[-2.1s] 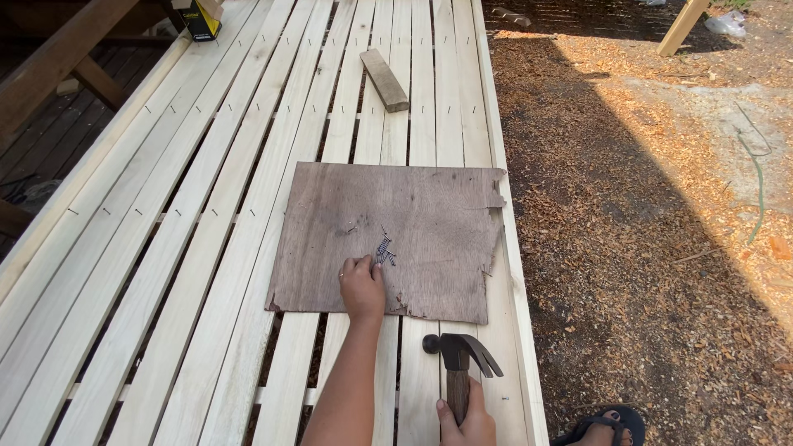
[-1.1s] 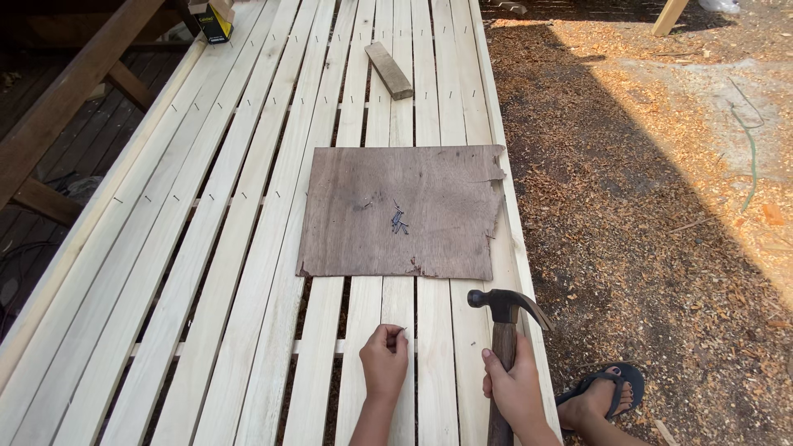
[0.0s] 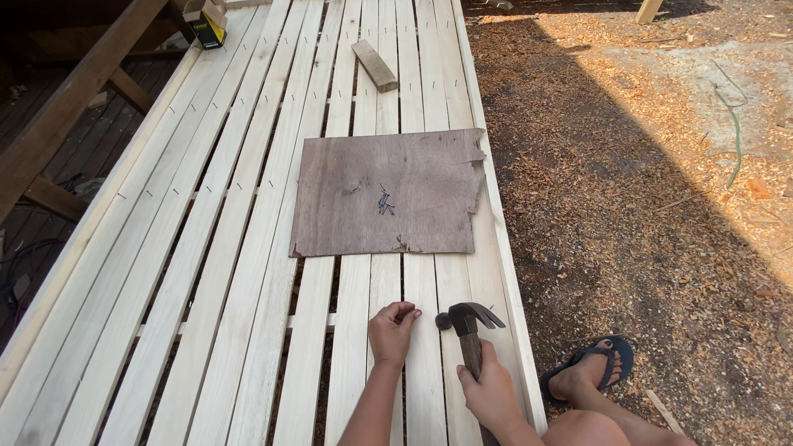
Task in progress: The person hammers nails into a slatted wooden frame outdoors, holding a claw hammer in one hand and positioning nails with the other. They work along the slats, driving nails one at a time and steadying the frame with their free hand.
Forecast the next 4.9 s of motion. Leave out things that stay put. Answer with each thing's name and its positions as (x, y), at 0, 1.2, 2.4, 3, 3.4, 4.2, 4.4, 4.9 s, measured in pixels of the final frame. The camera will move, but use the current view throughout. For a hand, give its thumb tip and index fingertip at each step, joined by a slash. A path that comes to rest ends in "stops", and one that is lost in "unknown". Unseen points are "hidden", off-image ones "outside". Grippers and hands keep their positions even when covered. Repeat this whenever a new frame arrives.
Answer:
claw hammer: (470, 344) (453, 339) (473, 341) (485, 338) (463, 341) (449, 344) (453, 344) (459, 342)
right hand: (461, 366)/(475, 343) (445, 355)/(460, 328) (460, 359)/(476, 336) (469, 355)/(488, 331) (452, 360)/(471, 335) (442, 361)/(460, 328) (444, 358)/(461, 325) (453, 360)/(470, 338)

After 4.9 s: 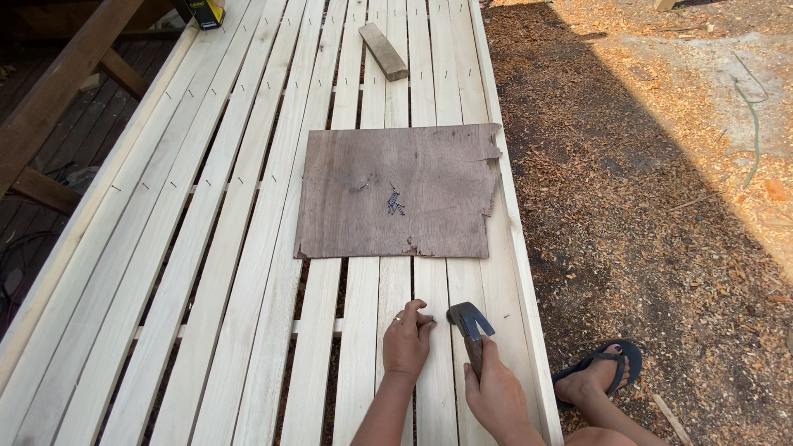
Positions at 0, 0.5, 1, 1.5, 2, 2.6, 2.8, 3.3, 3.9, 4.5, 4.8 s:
claw hammer: (475, 347) (480, 346) (482, 340) (468, 339) (466, 341) (441, 310) (439, 304) (438, 294) (438, 298) (431, 291) (430, 288)
small metal nail: hidden hidden hidden hidden hidden hidden hidden hidden hidden (383, 260) (384, 279)
left hand: (430, 321)/(424, 305) (429, 359)/(401, 326) (429, 353)/(402, 322) (428, 352)/(400, 321) (429, 352)/(401, 321) (424, 353)/(401, 324) (419, 356)/(402, 325) (394, 256)/(390, 247) (395, 216)/(391, 212) (387, 252)/(380, 253) (389, 275)/(384, 275)
right hand: (468, 366)/(485, 343) (470, 367)/(488, 336) (467, 371)/(488, 345) (461, 370)/(478, 347) (460, 375)/(473, 353) (436, 328)/(447, 322) (433, 321)/(446, 321) (432, 312)/(448, 313) (431, 317)/(448, 315) (425, 309)/(442, 309) (424, 305)/(442, 307)

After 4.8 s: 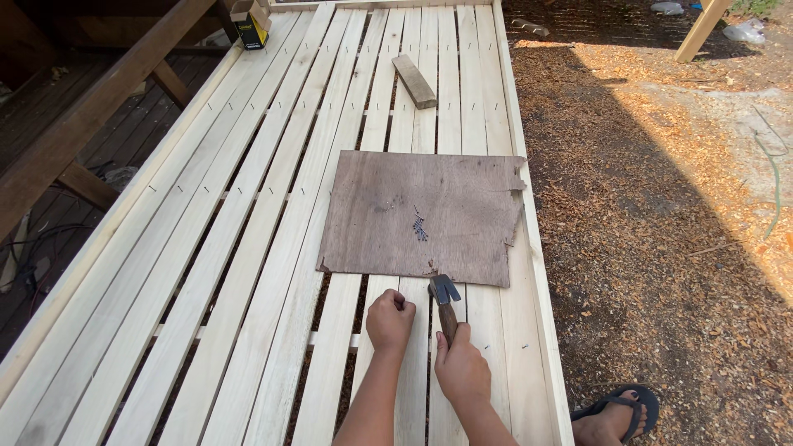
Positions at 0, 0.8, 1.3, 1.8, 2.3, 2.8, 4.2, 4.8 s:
claw hammer: (447, 317) (458, 339) (458, 344) (461, 340) (463, 340) (467, 341) (463, 347) (440, 373)
small metal nail: (401, 304) (388, 331) (413, 343) (414, 338) (395, 334) (402, 336) (405, 340) (408, 341)
left hand: (407, 300)/(402, 299) (393, 323)/(392, 322) (412, 339)/(415, 333) (413, 333)/(413, 327) (398, 325)/(394, 324) (404, 333)/(401, 336) (406, 340)/(402, 341) (409, 342)/(403, 342)
right hand: (441, 334)/(458, 337) (449, 354)/(467, 356) (452, 360)/(469, 363) (453, 356)/(471, 357) (455, 357)/(471, 360) (461, 357)/(474, 357) (456, 363)/(469, 362) (436, 397)/(448, 381)

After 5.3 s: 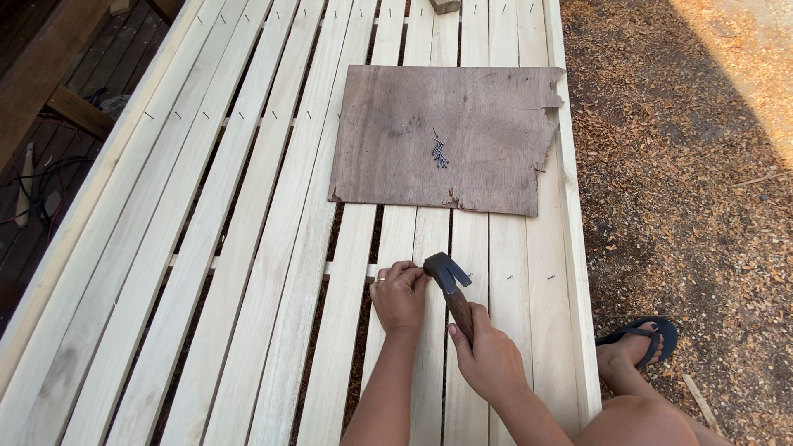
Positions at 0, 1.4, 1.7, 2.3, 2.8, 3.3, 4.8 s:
claw hammer: (457, 304) (453, 299) (470, 297) (467, 284) (473, 247) (478, 256) (479, 243)
left hand: (429, 275)/(423, 275) (412, 298)/(387, 271) (413, 298)/(387, 271) (413, 299)/(388, 272) (415, 273)/(394, 244) (440, 170)/(437, 164) (389, 255)/(390, 256)
right hand: (455, 324)/(469, 311) (453, 328)/(469, 312) (459, 326)/(480, 310) (463, 314)/(479, 304) (463, 274)/(481, 273) (467, 283)/(485, 279) (468, 270)/(488, 269)

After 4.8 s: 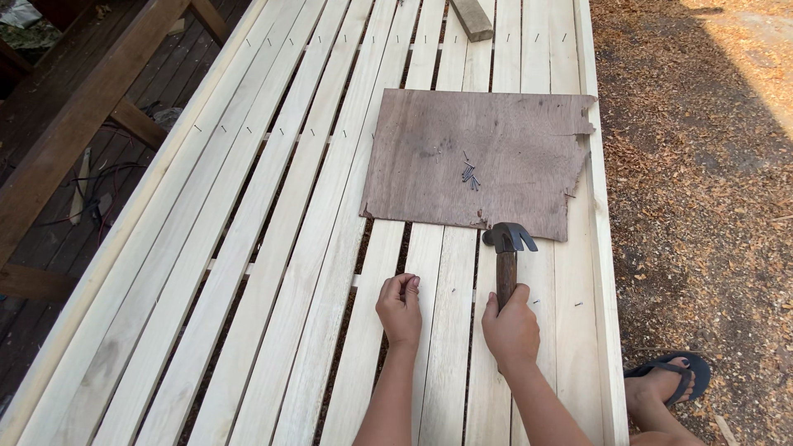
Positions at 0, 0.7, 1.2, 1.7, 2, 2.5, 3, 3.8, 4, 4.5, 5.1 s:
claw hammer: (506, 270) (504, 271) (503, 271) (504, 272) (507, 274) (457, 303) (453, 309) (475, 300) (475, 297) (450, 310) (459, 308)
left hand: (414, 276)/(415, 278) (412, 279)/(413, 279) (418, 285)/(416, 284) (418, 288)/(400, 267) (419, 286)/(400, 267) (420, 287)/(396, 265) (419, 288)/(395, 264) (423, 332)/(424, 311) stops
right hand: (493, 296)/(514, 297) (490, 299)/(510, 301) (491, 298)/(510, 300) (491, 299)/(510, 301) (492, 299)/(510, 299) (460, 334)/(474, 318) (457, 339)/(473, 323) (474, 327)/(490, 317) (472, 327)/(486, 317) (450, 337)/(466, 321) (456, 335)/(470, 318)

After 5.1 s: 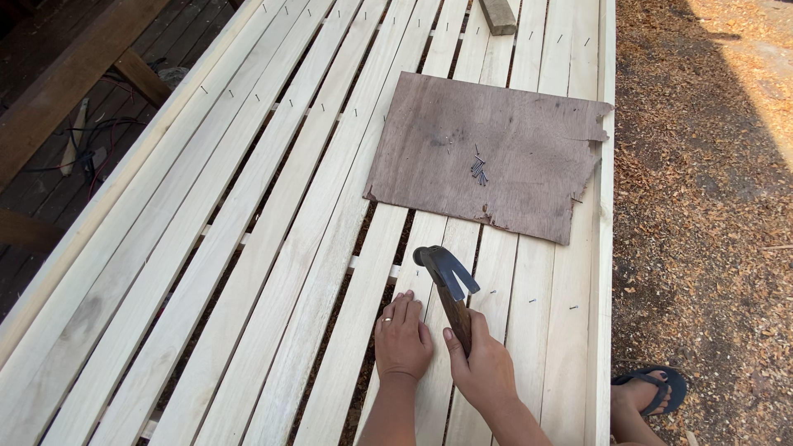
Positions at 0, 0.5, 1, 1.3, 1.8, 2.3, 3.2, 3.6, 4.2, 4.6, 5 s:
claw hammer: (455, 305) (453, 305) (443, 302) (450, 306) (446, 302) (445, 304) (504, 276) (501, 279) (499, 288) stops
left hand: (418, 323)/(419, 307) (419, 324)/(419, 307) (418, 324)/(418, 307) (418, 324)/(419, 308) (420, 324)/(419, 306) (419, 326)/(419, 307) (418, 326)/(417, 309) (451, 249)/(451, 240) (477, 197)/(486, 197) (469, 197)/(478, 197) (462, 198)/(472, 199)
right hand: (448, 332)/(464, 317) (448, 331)/(462, 316) (443, 330)/(460, 315) (447, 331)/(461, 315) (447, 330)/(463, 316) (446, 331)/(461, 316) (491, 299)/(506, 301) (487, 303)/(504, 310) (485, 314)/(498, 320) stops

